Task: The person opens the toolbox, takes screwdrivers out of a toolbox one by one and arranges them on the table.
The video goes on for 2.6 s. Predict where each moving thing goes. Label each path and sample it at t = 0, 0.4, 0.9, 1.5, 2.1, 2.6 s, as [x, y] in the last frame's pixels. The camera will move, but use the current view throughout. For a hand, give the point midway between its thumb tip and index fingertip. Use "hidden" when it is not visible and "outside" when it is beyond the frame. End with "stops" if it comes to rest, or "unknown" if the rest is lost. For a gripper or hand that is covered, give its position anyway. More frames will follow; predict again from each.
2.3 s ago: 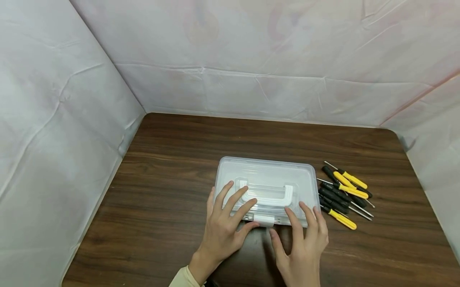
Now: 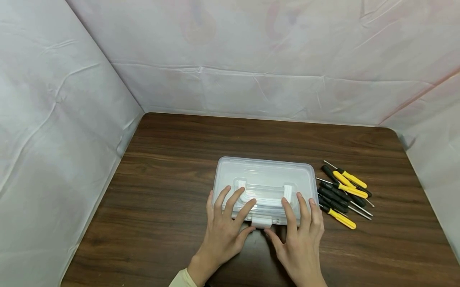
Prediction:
left hand: [255, 217] [255, 217] [253, 216] [254, 216] [248, 210] [244, 208]
right hand: [275, 217] [276, 218] [276, 217] [276, 218] [288, 211] [294, 209]

